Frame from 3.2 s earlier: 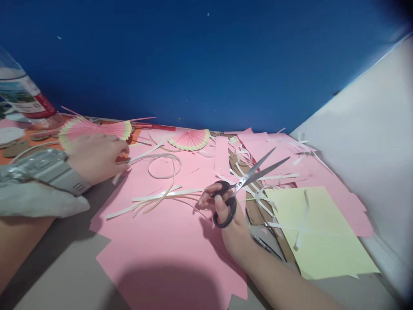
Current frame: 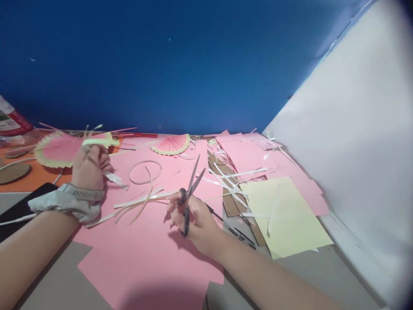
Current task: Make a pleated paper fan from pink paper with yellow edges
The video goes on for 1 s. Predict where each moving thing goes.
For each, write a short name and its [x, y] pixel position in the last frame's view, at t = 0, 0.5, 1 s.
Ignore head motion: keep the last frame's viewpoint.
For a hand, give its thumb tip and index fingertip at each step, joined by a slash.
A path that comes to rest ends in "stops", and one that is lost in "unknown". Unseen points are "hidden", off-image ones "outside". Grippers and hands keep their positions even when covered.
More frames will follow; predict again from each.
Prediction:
black-handled scissors: [189, 195] [180, 194] [138, 206]
loose thin paper offcuts: [136, 204] [136, 204] [119, 210]
right hand: [171, 212]/[170, 204] [184, 204]/[177, 204] [154, 204]/[149, 199]

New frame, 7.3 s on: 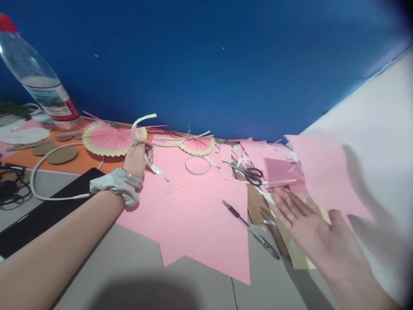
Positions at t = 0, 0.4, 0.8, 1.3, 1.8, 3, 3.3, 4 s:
bunch of thin pale paper strips: hidden [136, 144] [140, 147] [136, 146] [135, 146] [146, 149] [207, 198] [190, 182]
plain pink paper sheet: [324, 172] [291, 176] stops
pink paper sheet with yellow stripe: [197, 215] [197, 215] [193, 188] [181, 148] [245, 101] [186, 266] stops
black pen: [250, 229] [250, 229] [250, 229] [250, 229] [250, 229] [244, 214] [257, 223] [257, 223]
right hand: [320, 205]/[287, 185] [223, 256]/[213, 221] [189, 212]/[186, 187] [193, 149]/[193, 152] [238, 171]/[230, 166] [245, 214]/[251, 216] unknown

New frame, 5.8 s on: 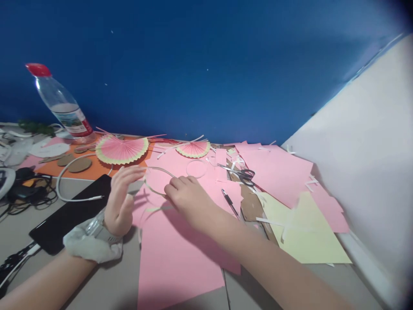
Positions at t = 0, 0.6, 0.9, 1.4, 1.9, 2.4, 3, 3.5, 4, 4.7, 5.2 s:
yellow paper strip: hidden [183, 142] [181, 143] [168, 209] [178, 204] [188, 218] [183, 207] [190, 229] [202, 221] [199, 213] [199, 209]
left hand: [139, 193]/[147, 176] [160, 190]/[162, 188] [162, 190]/[162, 187] [164, 205]/[151, 172] [165, 207]/[174, 207] [174, 221]/[193, 211] [162, 201]/[161, 204] [182, 229]/[189, 231] [196, 217]/[195, 232] [198, 216]/[200, 228] [197, 216]/[198, 228]
right hand: [175, 195]/[171, 196] [183, 147]/[184, 142] [182, 141]/[182, 135] [198, 192]/[202, 197] [219, 214]/[210, 212] [203, 223]/[191, 212] [210, 219]/[200, 203] [197, 233]/[199, 233] [212, 225]/[209, 226] [210, 219]/[200, 210] [208, 219]/[199, 209]

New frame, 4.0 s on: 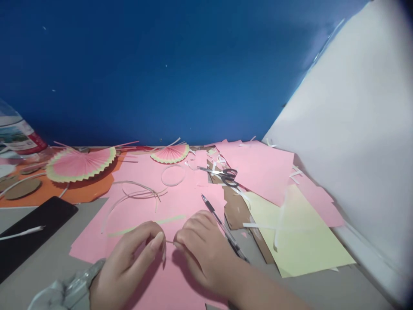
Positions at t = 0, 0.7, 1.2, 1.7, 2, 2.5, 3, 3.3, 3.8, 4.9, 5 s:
yellow paper strip: [169, 242] [165, 231] [166, 226] [164, 223] [164, 224] [163, 223] [163, 224] [163, 223] [165, 224] [161, 219] [157, 218]
left hand: [161, 237]/[162, 258] [164, 235]/[169, 251] [164, 235]/[166, 251] [163, 229]/[161, 251] [163, 231]/[165, 250] [161, 229]/[165, 252] [161, 228]/[166, 251] [162, 229]/[166, 250] [163, 230]/[166, 250] [157, 228]/[162, 248] [155, 224]/[159, 245]
right hand: [180, 245]/[178, 248] [178, 237]/[166, 228] [178, 237]/[166, 226] [178, 238]/[165, 222] [176, 243]/[164, 224] [179, 241]/[164, 222] [177, 241]/[163, 220] [177, 242]/[163, 223] [175, 242]/[163, 224] [174, 241]/[157, 220] [169, 240]/[153, 218]

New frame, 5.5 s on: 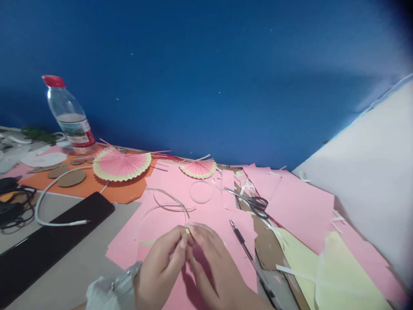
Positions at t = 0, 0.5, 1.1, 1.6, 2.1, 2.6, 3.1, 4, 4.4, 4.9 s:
yellow paper strip: [188, 231] [189, 231] [190, 223] [194, 220] [195, 218] [185, 224] [216, 219] [198, 219] stops
left hand: [188, 236]/[191, 252] [187, 245]/[196, 253] [184, 231]/[187, 241] [195, 227]/[198, 234] [190, 228]/[194, 238] [178, 242]/[184, 247] [218, 224]/[218, 234] [197, 225]/[201, 234] [196, 226]/[204, 232] [197, 220]/[198, 240]
right hand: [197, 260]/[187, 232] [199, 261]/[192, 232] [187, 261]/[187, 228] [199, 252]/[196, 222] [192, 259]/[194, 220] [190, 273]/[181, 235] [203, 254]/[218, 214] [198, 260]/[204, 217] [200, 261]/[202, 219] [198, 263]/[198, 217]

